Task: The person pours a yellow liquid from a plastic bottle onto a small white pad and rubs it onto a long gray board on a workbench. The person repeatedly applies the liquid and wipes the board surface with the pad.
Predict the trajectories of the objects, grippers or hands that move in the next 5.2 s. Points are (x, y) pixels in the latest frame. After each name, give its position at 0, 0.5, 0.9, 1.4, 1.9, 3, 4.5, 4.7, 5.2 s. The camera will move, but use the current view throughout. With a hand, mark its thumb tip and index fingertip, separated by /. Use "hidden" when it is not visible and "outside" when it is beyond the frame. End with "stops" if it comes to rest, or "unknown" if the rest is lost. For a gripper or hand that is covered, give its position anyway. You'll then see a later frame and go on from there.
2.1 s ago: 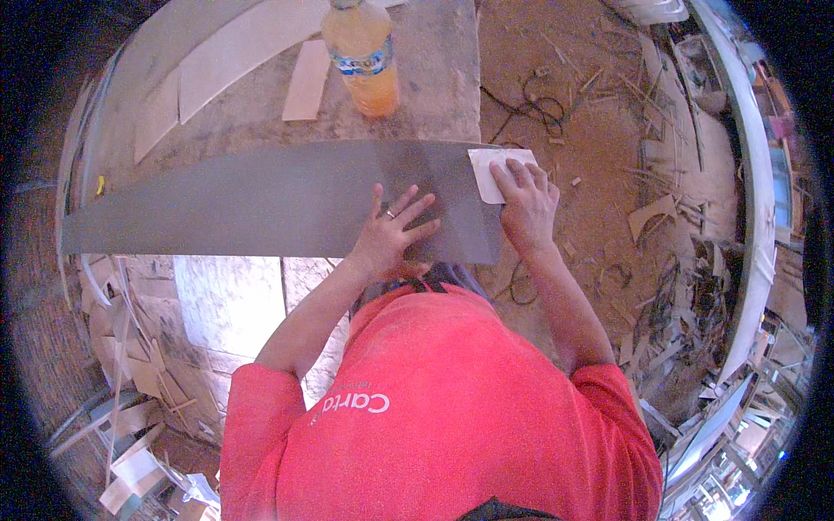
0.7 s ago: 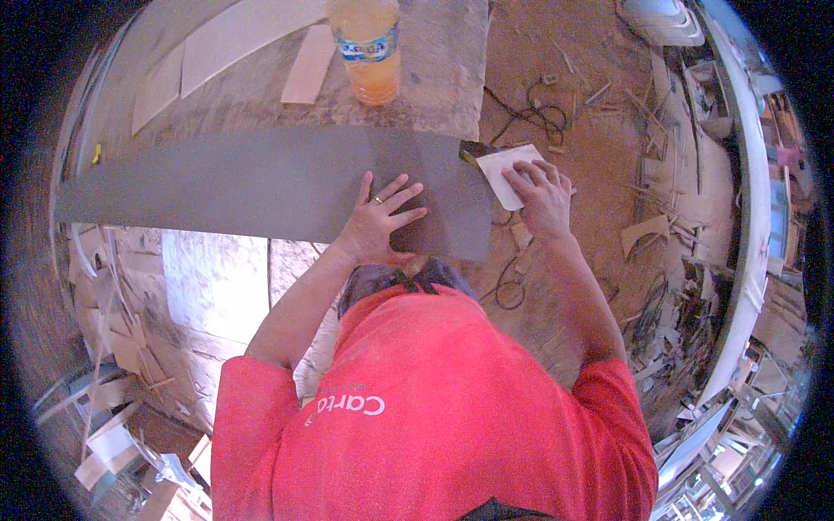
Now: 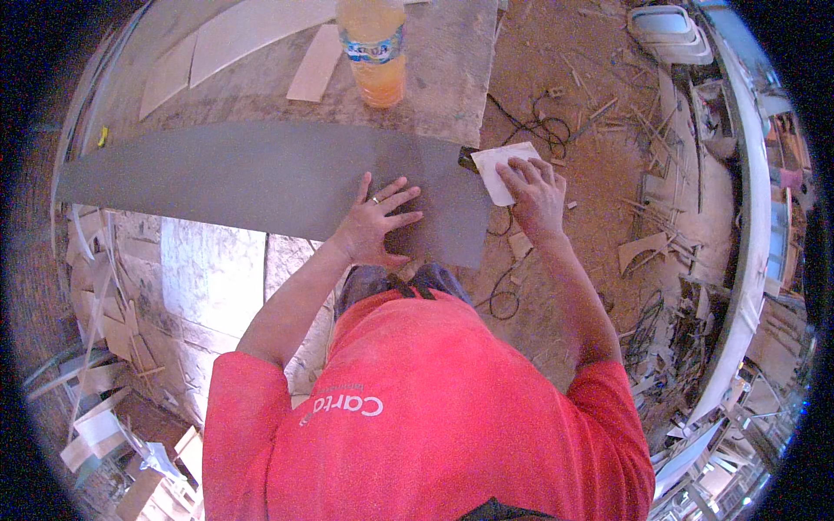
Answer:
small white spreader pad: (506, 172) (495, 179) (487, 174) (480, 282) (466, 183) (473, 173) (460, 232) (438, 178) (444, 168)
right hand: (519, 192)/(505, 167) (508, 205)/(492, 172) (504, 193)/(489, 170) (503, 299)/(491, 280) (480, 208)/(471, 174) (481, 196)/(475, 167) (472, 258)/(462, 224) (453, 206)/(444, 170) (452, 189)/(445, 157)

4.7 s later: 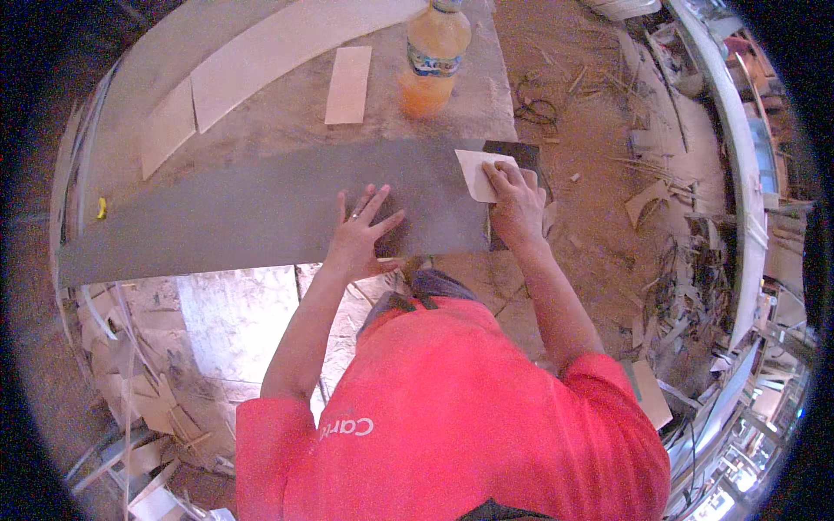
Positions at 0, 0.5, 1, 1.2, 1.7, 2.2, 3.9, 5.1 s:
small white spreader pad: (486, 176) (486, 166) (497, 170) (482, 174) (497, 211) (498, 234) (462, 170) (424, 173)
left hand: (396, 263)/(404, 215) (378, 267)/(385, 224) (383, 269)/(389, 225) (383, 269)/(389, 225) (390, 265)/(393, 223) (387, 267)/(391, 220) (346, 274)/(352, 229) unknown
right hand: (505, 198)/(490, 167) (497, 183)/(484, 156) (507, 193)/(494, 161) (501, 193)/(486, 165) (520, 221)/(504, 207) (512, 253)/(497, 226) (476, 192)/(461, 163) (444, 200)/(427, 163)

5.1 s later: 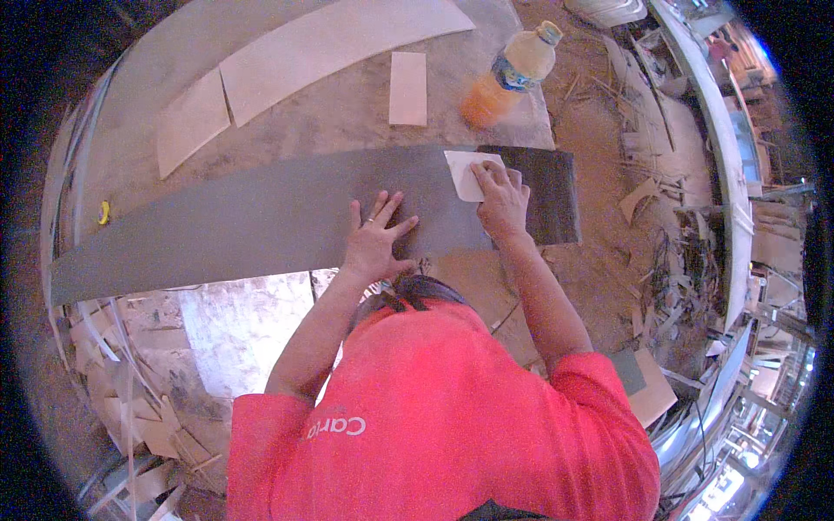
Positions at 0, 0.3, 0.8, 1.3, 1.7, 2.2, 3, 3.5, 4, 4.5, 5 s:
small white spreader pad: (474, 176) (475, 170) (477, 169) (476, 189) (500, 272) (439, 176) (451, 177) (454, 172) (467, 274) (417, 177) (424, 176)
right hand: (493, 201)/(478, 167) (488, 191)/(474, 161) (491, 189)/(477, 163) (495, 204)/(483, 187) (519, 291)/(505, 265) (459, 195)/(441, 168) (466, 194)/(450, 168) (471, 185)/(462, 172) (487, 283)/(477, 261) (436, 196)/(420, 166) (441, 195)/(426, 166)

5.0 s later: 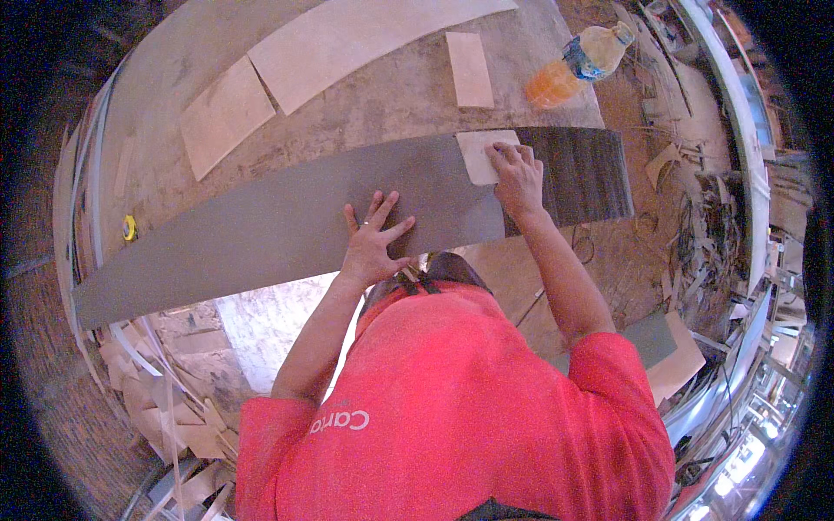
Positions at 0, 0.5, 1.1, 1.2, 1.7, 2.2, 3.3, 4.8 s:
small white spreader pad: (489, 156) (492, 176) (498, 202) (485, 187) (607, 182) (536, 154) (624, 152) (624, 224)
right hand: (506, 175)/(490, 147) (513, 192)/(498, 172) (519, 229)/(509, 205) (495, 215)/(491, 192) (605, 201)/(603, 189) (548, 175)/(545, 172) (637, 165)/(631, 153) (642, 236)/(631, 225)

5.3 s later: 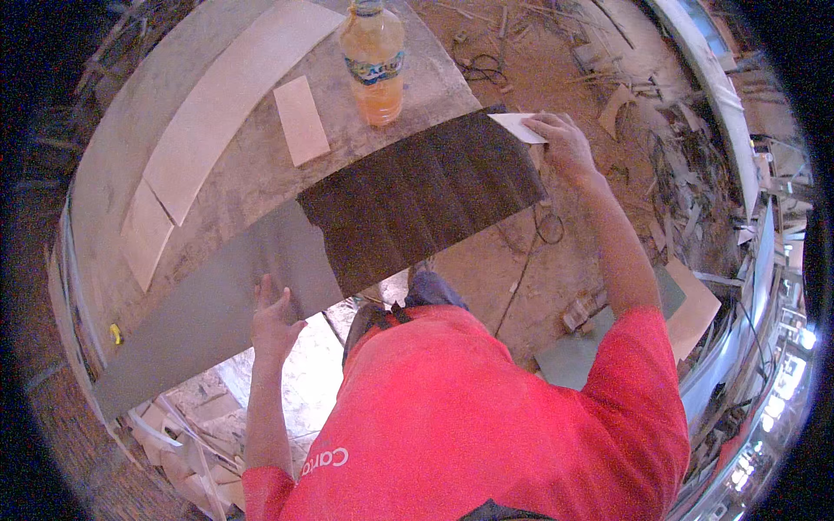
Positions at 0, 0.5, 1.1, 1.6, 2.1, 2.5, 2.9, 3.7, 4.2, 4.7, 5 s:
small white spreader pad: (520, 126) (502, 120) (551, 208) (586, 209) (577, 166) (524, 172) (393, 296) (397, 297) (411, 327) (423, 326) (419, 325)
plastic bottle of yellow liquid: (374, 65) (374, 65) (374, 65) (374, 65) (371, 64) (132, 236) (126, 351) (165, 284) (198, 240) (204, 234) (189, 242)
left hand: (303, 326)/(287, 290) (301, 327)/(284, 292) (299, 333)/(283, 296) (384, 124)/(310, 72) (410, 70)/(381, 38) (190, 241)/(151, 182) (164, 340)/(139, 289) (191, 280)/(188, 244) (218, 227)/(227, 203) (217, 220)/(223, 199) (204, 231)/(206, 208)
right hand: (548, 140)/(528, 122) (525, 127)/(508, 113) (574, 214)/(562, 206) (582, 200)/(581, 185) (527, 140)/(523, 125) (485, 188)/(479, 165) (401, 319)/(408, 281) (406, 302)/(404, 282) (418, 331)/(420, 313) (431, 330)/(428, 315) (427, 329)/(425, 316)

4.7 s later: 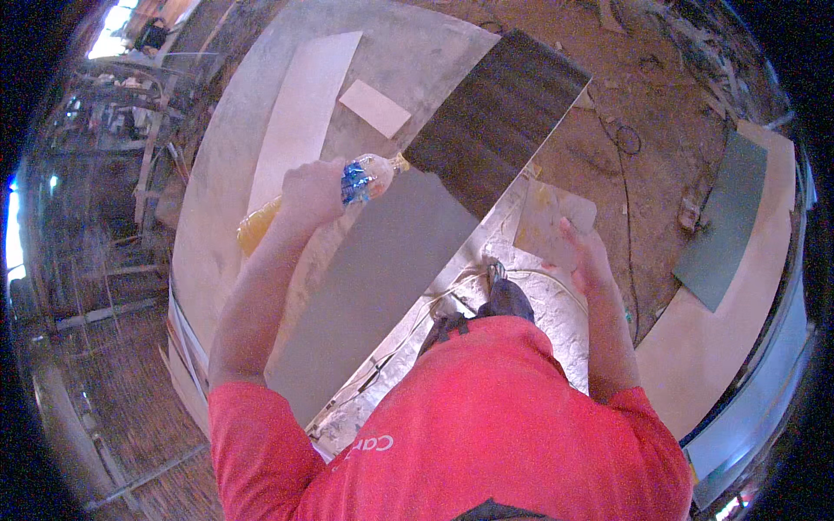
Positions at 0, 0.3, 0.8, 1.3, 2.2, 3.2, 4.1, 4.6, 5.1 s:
small white spreader pad: (555, 224) (551, 224) (483, 242) (314, 334) (453, 197) (492, 210) (431, 159) (434, 159) (481, 202)
plastic bottle of yellow liquid: (326, 198) (315, 208) (252, 352) (269, 374) (241, 338) (231, 353) stops
left hand: (333, 197)/(333, 179) (324, 211)/(320, 192) (264, 344)/(254, 330) (288, 380)/(274, 350) (244, 330)/(235, 338) (408, 324)/(407, 311) stops
right hand: (563, 219)/(555, 216) (559, 220)/(553, 218) (488, 242)/(486, 229) (345, 343)/(304, 333) (475, 210)/(448, 192) (518, 213)/(496, 208) (458, 159)/(424, 156) (459, 162)/(427, 158) (502, 197)/(479, 197)

